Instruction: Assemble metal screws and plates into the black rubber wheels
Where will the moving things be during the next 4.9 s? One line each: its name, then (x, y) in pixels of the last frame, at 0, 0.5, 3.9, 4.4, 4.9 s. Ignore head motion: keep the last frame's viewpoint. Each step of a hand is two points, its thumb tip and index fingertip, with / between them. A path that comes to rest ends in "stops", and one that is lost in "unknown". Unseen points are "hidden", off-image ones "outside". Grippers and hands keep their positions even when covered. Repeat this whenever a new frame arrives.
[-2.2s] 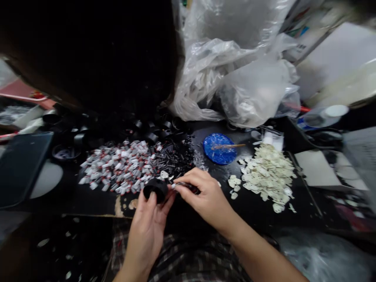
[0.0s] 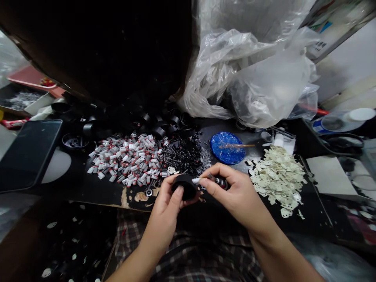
black rubber wheel: (184, 187) (188, 221) hidden hidden (207, 180)
small black and metal hand tool: (220, 183) (216, 211) hidden hidden (253, 180)
left hand: (182, 185)/(185, 178) (185, 214)/(191, 210) unknown
right hand: (201, 180)/(201, 182) (197, 215)/(199, 220) unknown

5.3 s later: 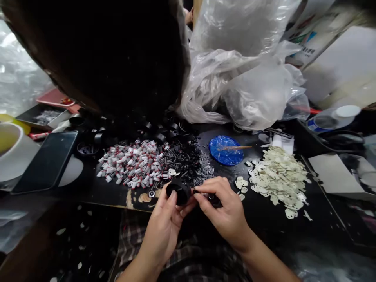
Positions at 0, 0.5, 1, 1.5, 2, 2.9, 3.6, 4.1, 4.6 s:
black rubber wheel: (178, 192) (180, 201) (178, 196) (182, 203) (181, 197) (174, 194) (173, 191) (179, 193) (190, 193)
small black and metal hand tool: (213, 199) (205, 201) (209, 203) (207, 199) (203, 201) (216, 197) (205, 195) (208, 198) (205, 205)
left hand: (176, 191)/(179, 187) (174, 198)/(180, 190) (173, 195)/(178, 188) (180, 198)/(187, 195) (179, 191)/(183, 187) (174, 197)/(175, 188) (174, 189)/(175, 184) (177, 194)/(176, 183) (190, 201)/(189, 190)
right hand: (198, 195)/(196, 193) (189, 197)/(187, 195) (192, 200)/(190, 195) (189, 206)/(195, 206) (193, 199)/(190, 198) (206, 198)/(202, 200) (194, 191)/(195, 194) (195, 194)/(194, 198) (196, 197)/(193, 203)

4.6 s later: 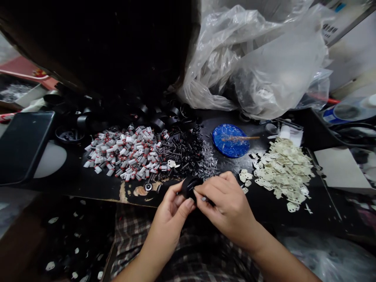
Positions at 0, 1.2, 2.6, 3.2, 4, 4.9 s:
black rubber wheel: (192, 188) (166, 174) (182, 183) (177, 188) hidden hidden
small black and metal hand tool: (209, 202) (198, 184) (204, 201) (199, 207) (175, 211) (174, 170)
small white plate: hidden (183, 181) (185, 188) (181, 191) hidden hidden
left hand: (192, 197)/(190, 184) (160, 179)/(168, 174) (179, 192)/(178, 180) (177, 191)/(174, 186) (107, 125)/(101, 122) (142, 188)/(145, 179)
right hand: (199, 193)/(195, 199) (185, 184)/(182, 182) (191, 193)/(185, 194) (184, 200)/(180, 205) (167, 200)/(160, 207) (158, 171)/(158, 170)

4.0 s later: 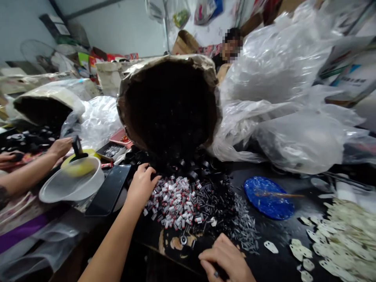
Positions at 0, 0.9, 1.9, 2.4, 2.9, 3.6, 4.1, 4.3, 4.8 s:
black rubber wheel: hidden (185, 235) (181, 221) (191, 223) (195, 227) (213, 230) (215, 230) (226, 231) (225, 238)
small black and metal hand tool: (219, 272) (214, 221) (223, 223) (229, 225) (231, 236) (271, 221) (299, 211) (280, 223) (268, 241)
small white part with red tip: hidden hidden hidden (210, 218) (212, 226) (268, 192) (269, 200) (253, 219) (237, 232)
left hand: (164, 173)/(161, 170) (186, 233)/(186, 224) (179, 220)/(179, 212) (191, 224)/(192, 219) (198, 226)/(195, 218) (213, 229)/(206, 216) (215, 228)/(212, 220) (224, 230)/(225, 227) (222, 236)/(223, 227)
right hand: (209, 254)/(203, 260) (199, 219)/(198, 217) (198, 196)/(195, 196) (212, 219)/(210, 220) (217, 232)/(217, 232) (273, 193)/(275, 196) (275, 201)/(276, 204) (259, 217)/(261, 222) (243, 234)/(244, 235)

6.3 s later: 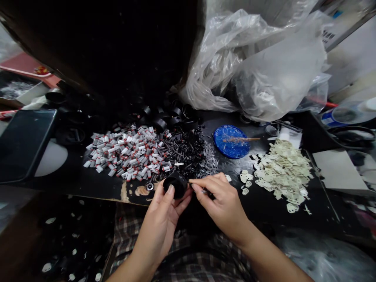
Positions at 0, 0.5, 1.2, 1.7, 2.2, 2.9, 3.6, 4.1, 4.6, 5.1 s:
black rubber wheel: (175, 186) (180, 191) (183, 203) (180, 198) (171, 192) (167, 192) (177, 187) (179, 187) (190, 189) (193, 191)
small black and metal hand tool: (209, 194) (218, 195) (214, 199) (211, 208) (200, 199) (208, 193) (205, 194) (215, 196) (208, 205) (219, 201)
left hand: (173, 184)/(175, 181) (176, 189)/(179, 182) (182, 196)/(188, 193) (179, 192)/(182, 185) (168, 187)/(172, 182) (164, 192)/(167, 182) (177, 185)/(179, 178) (179, 191)/(177, 176) (194, 197)/(190, 185) (189, 194)/(188, 185)
right hand: (194, 187)/(189, 184) (197, 191)/(194, 189) (194, 202)/(197, 202) (196, 203)/(189, 197) (196, 204)/(185, 195) (199, 194)/(197, 197) (194, 189)/(194, 194) (199, 190)/(198, 194) (199, 193)/(195, 200) (226, 183)/(221, 183)

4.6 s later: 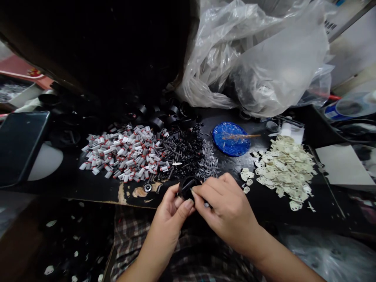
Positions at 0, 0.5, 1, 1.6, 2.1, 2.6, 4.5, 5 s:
black rubber wheel: (189, 189) (192, 191) (194, 187) (192, 185) (196, 189) (188, 197) hidden hidden
small black and metal hand tool: (208, 205) (219, 201) (229, 197) (226, 213) (222, 211) (213, 218) hidden hidden
small white plate: (227, 176) (227, 176) (206, 194) (202, 193) (200, 192) (191, 198) hidden hidden
left hand: (192, 197)/(189, 184) (188, 194)/(187, 184) (188, 191)/(192, 182) (192, 191)/(187, 182) (198, 200)/(193, 188) (188, 199)/(182, 196) unknown
right hand: (198, 193)/(194, 200) (226, 182)/(221, 182) (211, 193)/(211, 197) (207, 200)/(202, 200) (205, 199)/(200, 199) (193, 209)/(190, 211) unknown

